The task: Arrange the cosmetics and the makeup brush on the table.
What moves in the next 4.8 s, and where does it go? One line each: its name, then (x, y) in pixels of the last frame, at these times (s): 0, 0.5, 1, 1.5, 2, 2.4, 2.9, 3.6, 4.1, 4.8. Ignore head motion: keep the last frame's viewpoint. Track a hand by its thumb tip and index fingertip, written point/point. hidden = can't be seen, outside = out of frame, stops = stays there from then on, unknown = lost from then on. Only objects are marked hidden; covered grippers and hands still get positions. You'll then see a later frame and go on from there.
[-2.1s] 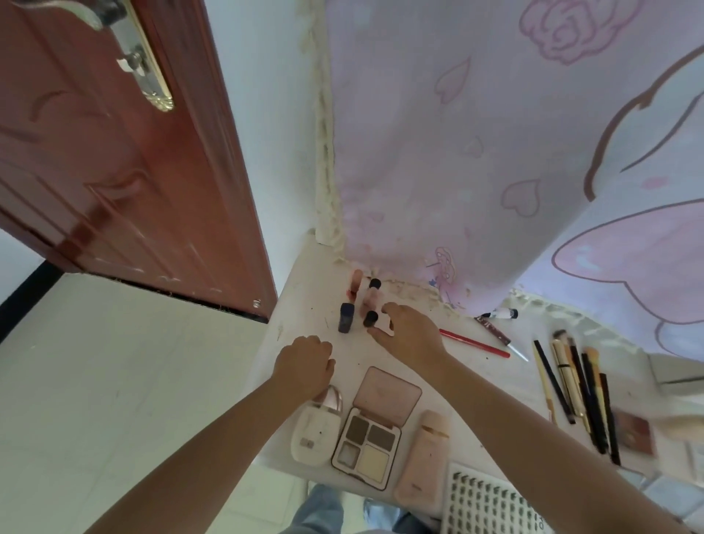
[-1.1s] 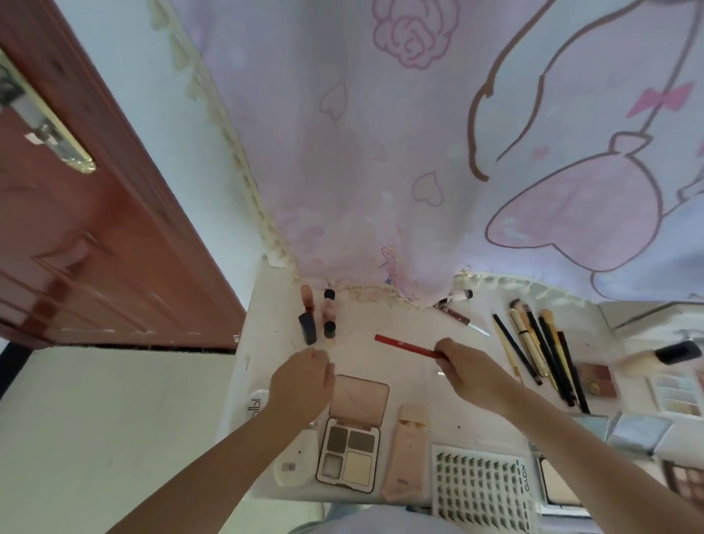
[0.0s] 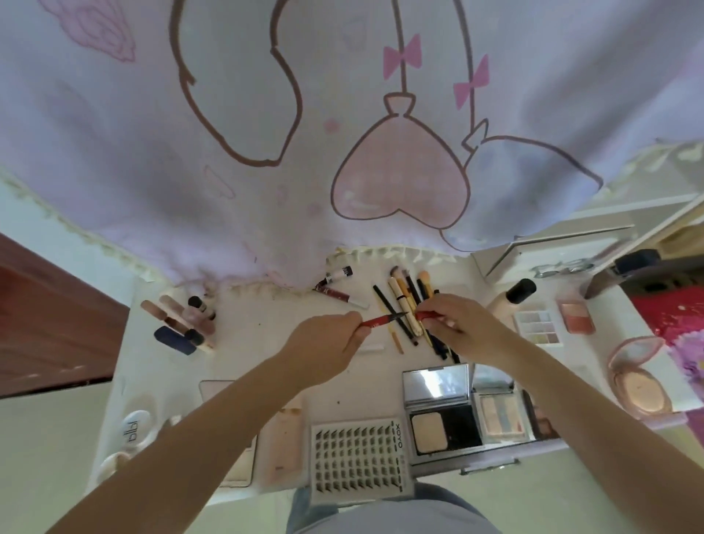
red makeup pencil: (374, 323) (405, 333) (396, 319) (395, 318) (398, 325) stops
brown lip gloss tube with white cap: (342, 296) (342, 296) (342, 296) (342, 296) (340, 297) (358, 297) (391, 284) (376, 213) (388, 162) (364, 150)
left hand: (365, 323)/(351, 334) (389, 337)/(376, 350) (385, 333)/(381, 345) (389, 320)/(385, 330) (337, 326)/(329, 330) (336, 307)/(317, 295) (370, 271)/(384, 308) (352, 229)/(355, 242) (367, 168)/(350, 188) (343, 152)/(335, 165)
right hand: (418, 317)/(408, 315) (425, 325)/(416, 325) (393, 306)/(382, 308) (382, 295)/(366, 299) (356, 304)/(356, 296) (371, 272)/(369, 282) (398, 228)/(399, 242) (388, 178)/(395, 201) (418, 138)/(430, 156) (390, 109)/(409, 147)

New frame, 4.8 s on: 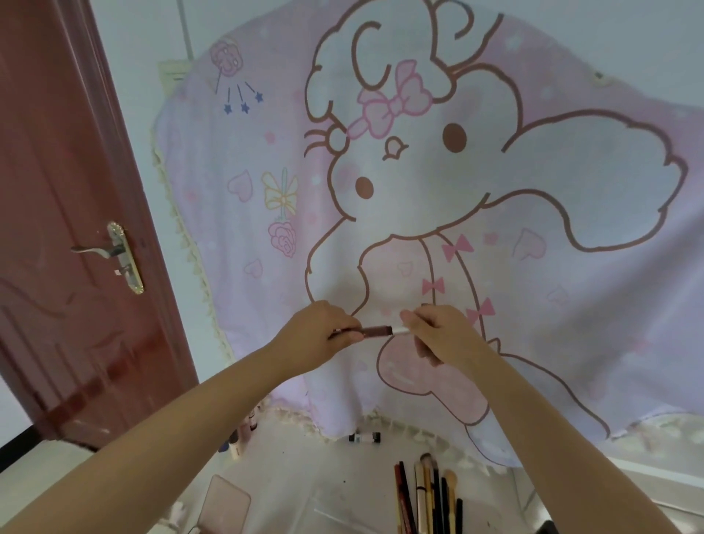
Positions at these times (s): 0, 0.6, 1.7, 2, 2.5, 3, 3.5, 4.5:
brown lip gloss tube with white cap: (383, 330) (335, 360) (253, 401) stops
small white bottle with black cap: (365, 437) (365, 437) hidden hidden (357, 431) (360, 434) (376, 403) (407, 310)
left hand: (363, 326)/(360, 333) (317, 360)/(319, 362) (195, 453)/(195, 435) (197, 461)/(198, 439) (256, 478)/(261, 451) (347, 451)/(347, 444) (383, 400)/(381, 410) (385, 289)/(393, 309)
right hand: (396, 312)/(402, 335) (360, 357)/(352, 356) (257, 385)/(261, 389) (257, 391)/(261, 374) (364, 446)/(367, 428) (369, 438)/(379, 439) (434, 414)/(428, 424) (418, 313)/(409, 301)

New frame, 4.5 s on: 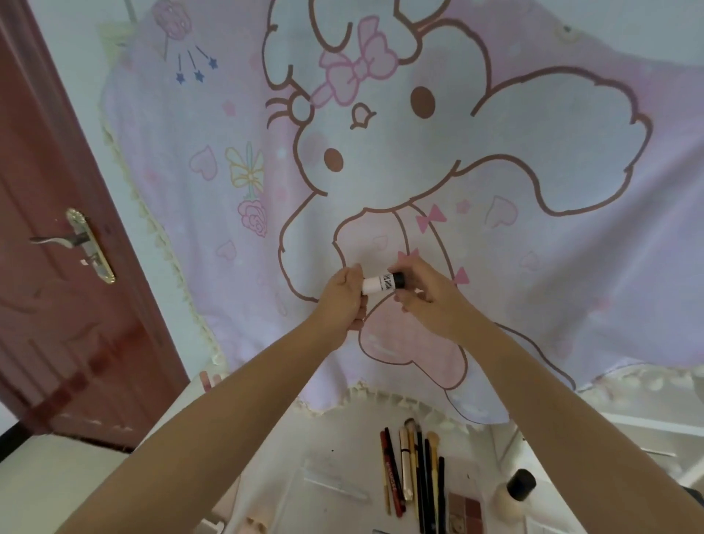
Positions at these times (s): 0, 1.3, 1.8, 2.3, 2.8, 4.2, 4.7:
small white bottle with black cap: (381, 283) (295, 326) (277, 398) (249, 409) (238, 408) stops
left hand: (359, 263)/(367, 283) (274, 310)/(273, 329) (251, 394)/(252, 400) (179, 433)/(180, 422) (185, 442)/(179, 418) (294, 481)/(309, 467) (279, 476)/(296, 472)
right hand: (392, 286)/(382, 274) (309, 322)/(304, 318) (296, 395)/(291, 393) (250, 401)/(255, 404) (234, 408)/(240, 394) (359, 473)/(358, 470) (351, 472)/(356, 472)

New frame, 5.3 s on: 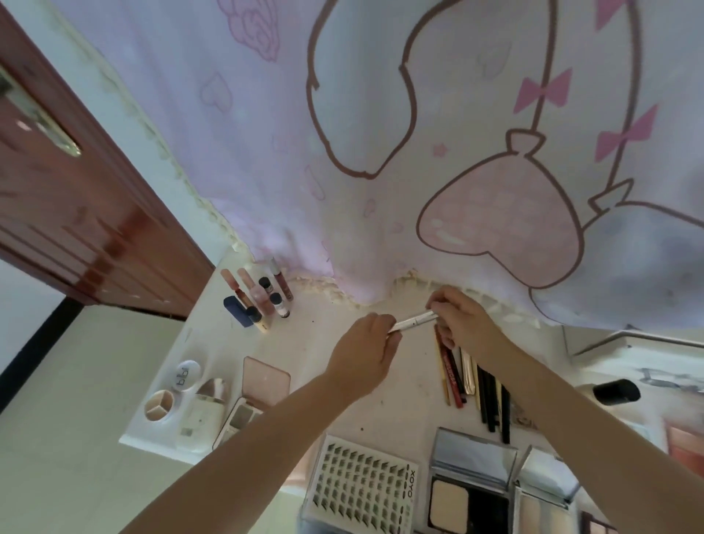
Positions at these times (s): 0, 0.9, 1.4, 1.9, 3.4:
slim white cosmetic pen with silver cap: (414, 322) (354, 245) (342, 228) (325, 217) (283, 312)
left hand: (397, 329)/(391, 322) (315, 233)/(314, 233) (299, 221)/(300, 221) (281, 214)/(281, 202) (221, 338)/(222, 322)
right hand: (432, 304)/(428, 315) (348, 234)/(341, 269) (335, 239)/(314, 235) (315, 222)/(306, 206) (268, 299)/(276, 304)

